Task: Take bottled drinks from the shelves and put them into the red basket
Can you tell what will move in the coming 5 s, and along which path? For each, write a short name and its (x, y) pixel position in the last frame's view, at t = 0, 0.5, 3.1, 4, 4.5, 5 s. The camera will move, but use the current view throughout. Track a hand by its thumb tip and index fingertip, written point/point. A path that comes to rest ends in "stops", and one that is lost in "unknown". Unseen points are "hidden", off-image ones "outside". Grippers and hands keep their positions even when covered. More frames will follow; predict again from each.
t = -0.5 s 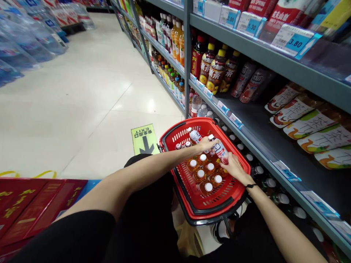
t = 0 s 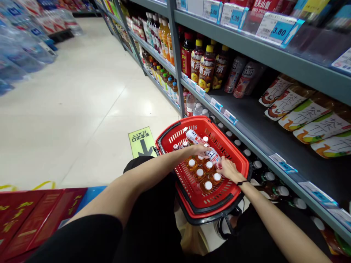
white and pink iced tea bottle with white cap: (247, 80) (247, 80) (221, 149) (222, 166) stops

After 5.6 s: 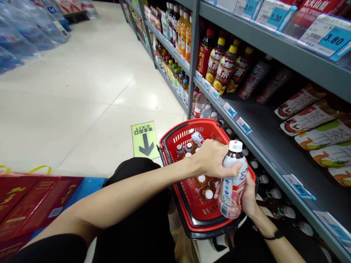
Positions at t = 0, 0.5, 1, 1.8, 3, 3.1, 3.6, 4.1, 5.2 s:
white and pink iced tea bottle with white cap: (233, 180) (232, 180) (233, 173) (212, 166) (212, 182) (213, 182) (210, 180) (207, 175) (207, 175)
left hand: (241, 167)/(223, 162) (240, 166)/(223, 161) (240, 160)/(228, 157) (219, 160)/(209, 158) (214, 169)/(208, 166) (215, 169)/(209, 167) (210, 186)/(213, 185) (207, 189)/(215, 188) (215, 189)/(213, 192)
right hand: (247, 170)/(219, 167) (244, 169)/(219, 171) (242, 172)/(226, 176) (241, 163)/(240, 163) (242, 167)/(238, 168) (243, 166)/(238, 167) (256, 117)/(254, 115) (249, 84)/(262, 78) (255, 83)/(258, 85)

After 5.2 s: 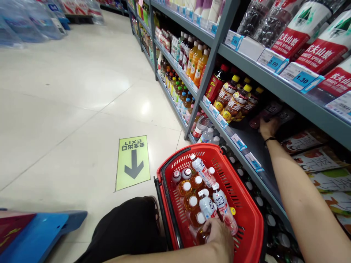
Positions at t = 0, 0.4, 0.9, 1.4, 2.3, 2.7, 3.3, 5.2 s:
lemon iced tea bottle with yellow cap: (236, 103) (239, 102) (240, 106) (253, 158) (271, 235) (273, 233) (251, 205) outside
left hand: (225, 241)/(221, 243) (228, 241)/(222, 240) (234, 248)/(229, 245) (262, 195)/(241, 157) outside outside/(327, 246) (278, 205)/(258, 189) outside/(294, 251)
right hand: (261, 117)/(263, 119) (233, 105)/(245, 102) (227, 112)/(241, 109) (233, 175)/(237, 162) (260, 221)/(243, 216) (282, 217)/(275, 213) (275, 214)/(253, 207) unknown

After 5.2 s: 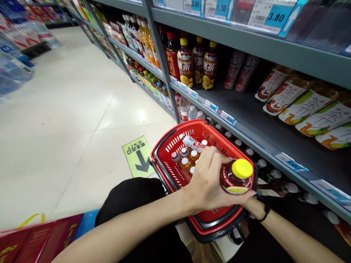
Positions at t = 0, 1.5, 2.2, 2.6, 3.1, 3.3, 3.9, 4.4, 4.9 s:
lemon iced tea bottle with yellow cap: (235, 180) (232, 170) (213, 157) (208, 157) (211, 159) (216, 163) (227, 171) (220, 161) (222, 163)
left hand: (254, 193)/(233, 164) (248, 181)/(227, 159) (215, 134)/(209, 136) (207, 129)/(209, 136) (217, 133)/(214, 133) (224, 139)/(218, 132) (228, 144)/(231, 145) (220, 134)/(221, 138) (217, 133)/(218, 147)

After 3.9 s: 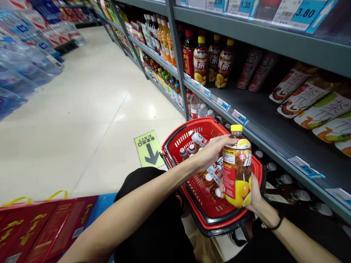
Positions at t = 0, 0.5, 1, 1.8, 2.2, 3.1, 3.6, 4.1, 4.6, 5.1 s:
lemon iced tea bottle with yellow cap: (237, 167) (230, 158) (232, 160) (230, 159) (228, 157) (236, 169) (236, 169) (236, 168) (231, 171) (226, 171)
left hand: (240, 140)/(243, 142) (233, 130)/(233, 135) (230, 129)/(229, 144) (229, 128)/(226, 144) (230, 128)/(223, 140) (232, 136)/(233, 145) (231, 136)/(233, 145) (232, 132)/(241, 141) (241, 137)/(245, 145) (221, 127)/(242, 141)
right hand: (242, 165)/(224, 165) (240, 156)/(226, 158) (240, 160)/(223, 162) (246, 158)/(223, 162) (240, 156)/(226, 157) (243, 167)/(218, 177) (245, 164)/(222, 177) (243, 164)/(220, 176) (237, 166)/(215, 170) (239, 165)/(224, 160)

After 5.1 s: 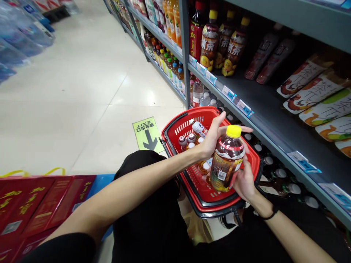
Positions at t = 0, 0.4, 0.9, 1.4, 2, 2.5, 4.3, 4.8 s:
lemon iced tea bottle with yellow cap: (227, 159) (228, 165) (201, 136) (184, 132) (185, 127) (185, 129) (183, 124) (178, 124)
left hand: (228, 113)/(246, 130) (250, 168)/(249, 160) (206, 141)/(210, 131) (187, 134)/(188, 124) (190, 129)/(187, 121) (189, 130)/(186, 123) (196, 134)/(192, 132) (202, 148)/(205, 146)
right hand: (240, 154)/(225, 149) (232, 158)/(220, 157) (231, 155)/(223, 154) (236, 158)/(223, 162) (238, 160)/(223, 167) (238, 162)/(223, 171) (238, 134)/(233, 140) (262, 68)/(266, 63)

